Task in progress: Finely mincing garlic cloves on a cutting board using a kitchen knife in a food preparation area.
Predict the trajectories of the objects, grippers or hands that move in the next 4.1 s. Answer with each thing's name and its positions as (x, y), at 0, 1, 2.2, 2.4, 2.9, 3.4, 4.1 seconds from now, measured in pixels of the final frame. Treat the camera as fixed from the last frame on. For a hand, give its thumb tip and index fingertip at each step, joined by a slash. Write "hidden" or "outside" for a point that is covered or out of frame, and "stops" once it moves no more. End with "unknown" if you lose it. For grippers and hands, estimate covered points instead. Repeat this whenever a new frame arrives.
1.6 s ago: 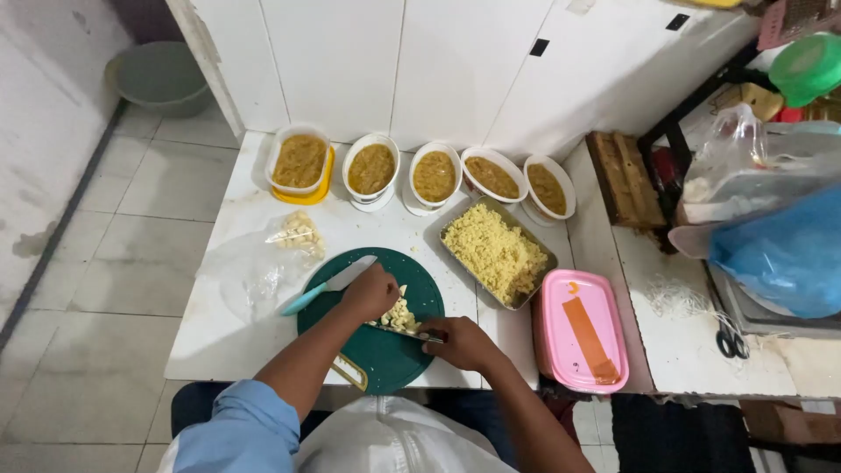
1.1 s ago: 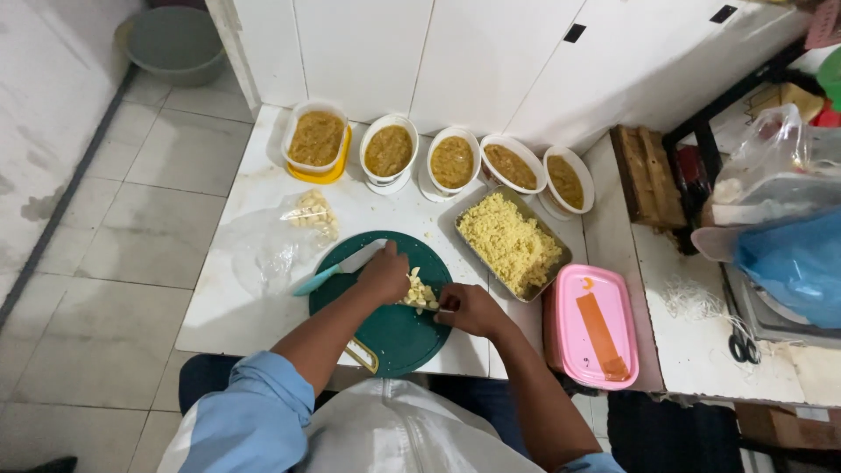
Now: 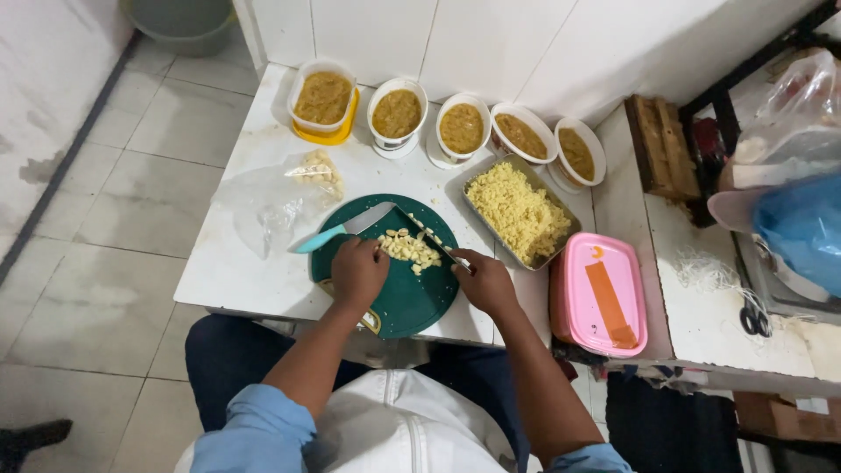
black kitchen knife: (436, 242) (393, 270) (387, 259) (385, 265) (386, 260) (378, 256) (411, 243)
left hand: (376, 252)/(376, 247) (389, 276)/(391, 278) (384, 275)/(383, 279) (383, 276)/(381, 279) (382, 276)/(381, 278) (382, 274)/(381, 276) (357, 263)/(358, 238)
right hand: (456, 266)/(450, 250) (422, 310)/(411, 284) (420, 303)/(410, 279) (416, 307)/(406, 283) (417, 302)/(407, 275) (407, 293)/(396, 268) (446, 261)/(435, 250)

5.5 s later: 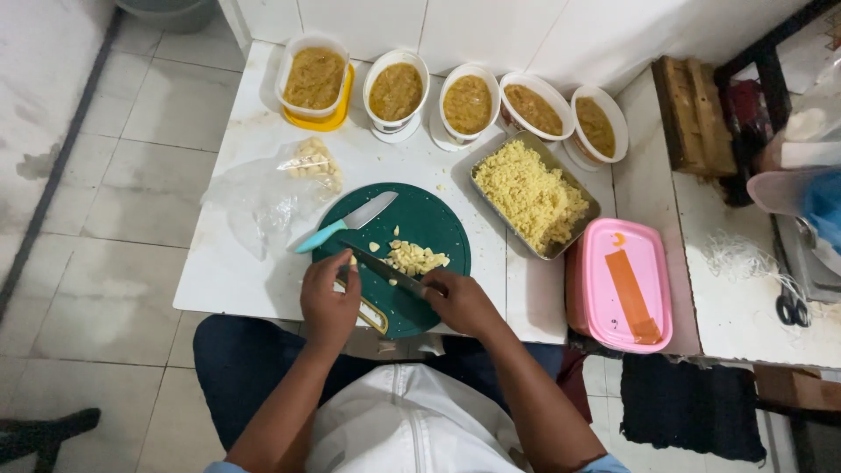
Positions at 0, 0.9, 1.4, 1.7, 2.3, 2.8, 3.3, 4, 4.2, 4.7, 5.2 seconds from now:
black kitchen knife: (389, 272) (388, 259) (387, 262) (382, 253) (377, 254) (394, 252) (414, 244) (415, 276) (413, 273) stops
garlic clove piece: (352, 260) (394, 277) (393, 281) (393, 281) (390, 280) hidden hidden hidden hidden hidden hidden
left hand: (352, 269)/(351, 253) (390, 273)/(392, 274) (388, 275)/(390, 274) (386, 274)/(385, 275) (385, 275)/(382, 276) (381, 268)/(385, 268) (370, 273)/(372, 245) (408, 317)/(379, 244) (408, 318)/(380, 242) stops
right hand: (427, 287)/(423, 279) (420, 305)/(406, 277) (419, 307)/(406, 280) (411, 294)/(398, 265) (407, 294)/(395, 267) (428, 290)/(418, 265) (443, 268)/(443, 260) (438, 293)/(437, 283) (437, 291)/(441, 280) (431, 279)/(450, 297) (433, 280)/(450, 297)

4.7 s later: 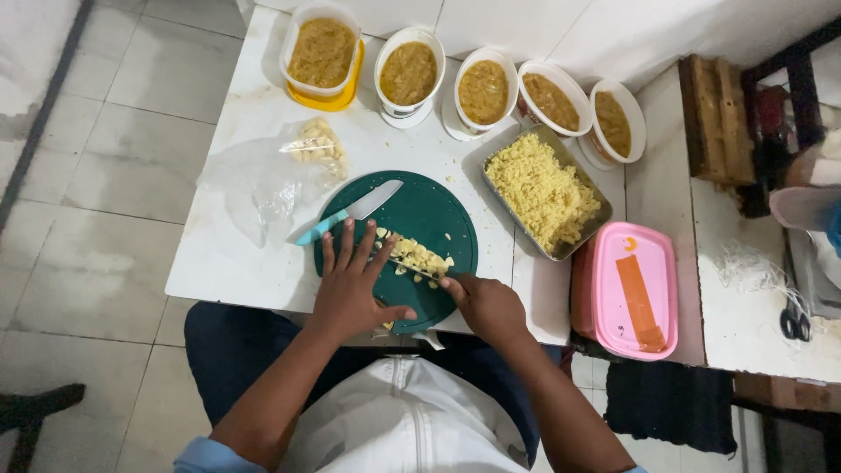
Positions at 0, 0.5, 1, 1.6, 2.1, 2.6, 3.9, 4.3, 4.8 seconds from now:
black kitchen knife: (415, 269) (416, 269) (417, 259) (418, 255) (424, 246) (418, 251) stops
left hand: (419, 317)/(394, 235) (418, 318)/(395, 237) (418, 298)/(392, 224) (416, 295)/(394, 222) (419, 279)/(398, 209) (413, 288)/(389, 215) (418, 298)/(391, 218) (418, 305)/(389, 222) (415, 298)/(387, 222)
right hand: (442, 279)/(458, 297) (443, 279)/(458, 296) (446, 266)/(455, 279) (443, 259)/(457, 280) (446, 251)/(459, 273) (439, 260)/(455, 274) (444, 255)/(462, 277) (438, 267)/(453, 281) (442, 262)/(456, 277)

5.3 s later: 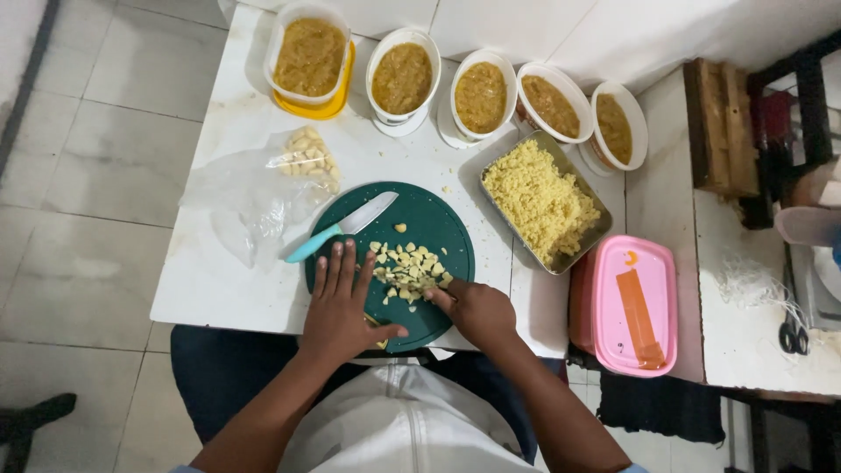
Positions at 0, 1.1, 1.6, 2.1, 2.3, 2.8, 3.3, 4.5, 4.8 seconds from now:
black kitchen knife: (409, 285) (408, 285) (407, 290) (412, 285) (420, 272) (415, 278) (421, 264) (418, 256) (426, 235)
left hand: (409, 334)/(372, 252) (408, 333)/(377, 251) (407, 344)/(379, 258) (413, 333)/(382, 250) (418, 320)/(388, 236) (413, 325)/(388, 241) (414, 309)/(394, 230) (422, 299)/(393, 226) (422, 271)/(400, 200)
right hand: (428, 293)/(450, 301) (430, 294)/(451, 309) (435, 300)/(454, 313) (437, 289)/(455, 305) (448, 279)/(464, 304) (439, 286)/(456, 294) (445, 269)/(458, 285) (443, 264)/(459, 274) (453, 239)/(466, 261)

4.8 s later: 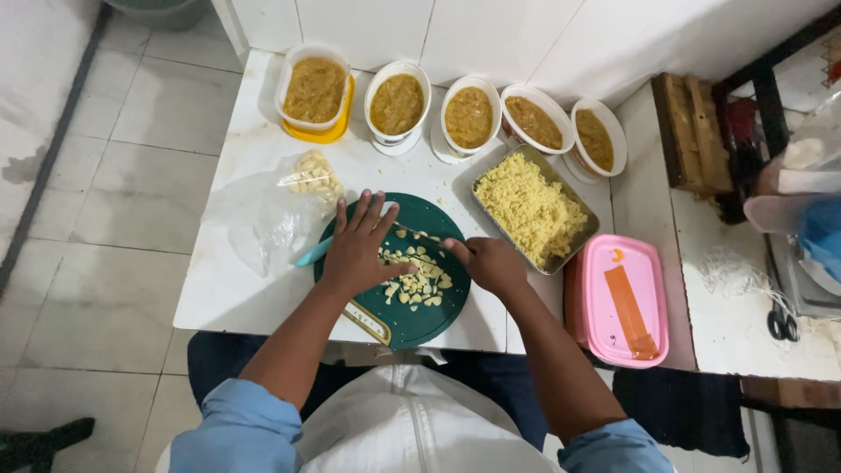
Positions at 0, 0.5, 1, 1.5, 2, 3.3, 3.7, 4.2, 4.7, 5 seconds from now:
black kitchen knife: (422, 235) (421, 269) (416, 261) (413, 270) (413, 265) (411, 264) (409, 274) (410, 272) (408, 282) (411, 267)
left hand: (419, 268)/(397, 205) (416, 314)/(393, 242) (416, 306)/(389, 233) (409, 319)/(381, 240) (408, 308)/(383, 233) (411, 306)/(386, 231) (407, 318)/(383, 242) (410, 313)/(379, 234) (407, 320)/(382, 243) (411, 305)/(385, 232)
right hand: (446, 236)/(461, 259) (443, 273)/(464, 288) (441, 265)/(457, 287) (435, 272)/(452, 286) (434, 268)/(452, 280) (432, 267)/(451, 285) (429, 283)/(448, 296) (433, 280)/(451, 293) (426, 287)/(445, 303) (433, 273)/(451, 295)

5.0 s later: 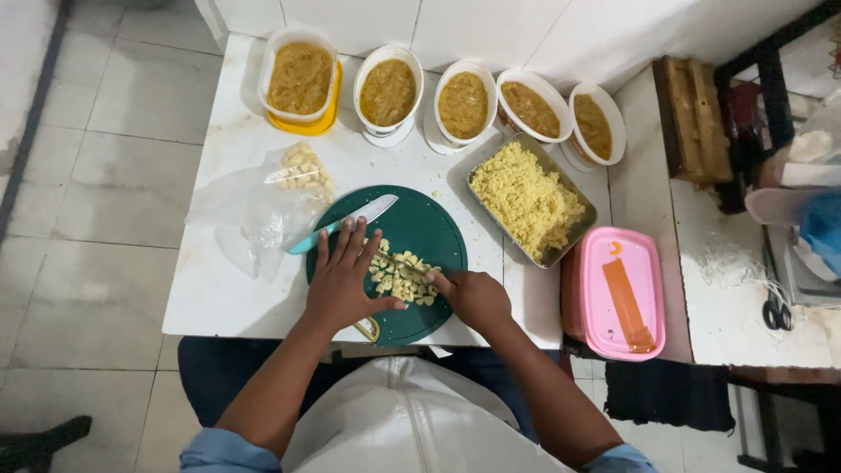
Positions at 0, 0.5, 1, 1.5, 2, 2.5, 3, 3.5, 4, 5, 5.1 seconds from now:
black kitchen knife: (407, 267) (407, 267) (409, 261) (422, 248) (399, 282) (408, 280) (409, 274) (409, 269) (408, 275) stops
left hand: (408, 306)/(380, 231) (408, 303)/(381, 231) (409, 294)/(386, 223) (396, 299)/(360, 231) (367, 334)/(325, 268) (402, 327)/(373, 252) (404, 322)/(375, 247) (402, 321)/(374, 244) (401, 327)/(370, 251) stops
right hand: (430, 274)/(448, 294) (429, 272)/(446, 294) (430, 274)/(444, 286) (456, 270)/(469, 296) (434, 301)/(444, 310) (435, 282)/(449, 304) (436, 276)/(452, 302) (435, 273)/(449, 290) (435, 279)/(450, 294) (429, 285)/(444, 304) (431, 282)/(444, 308)

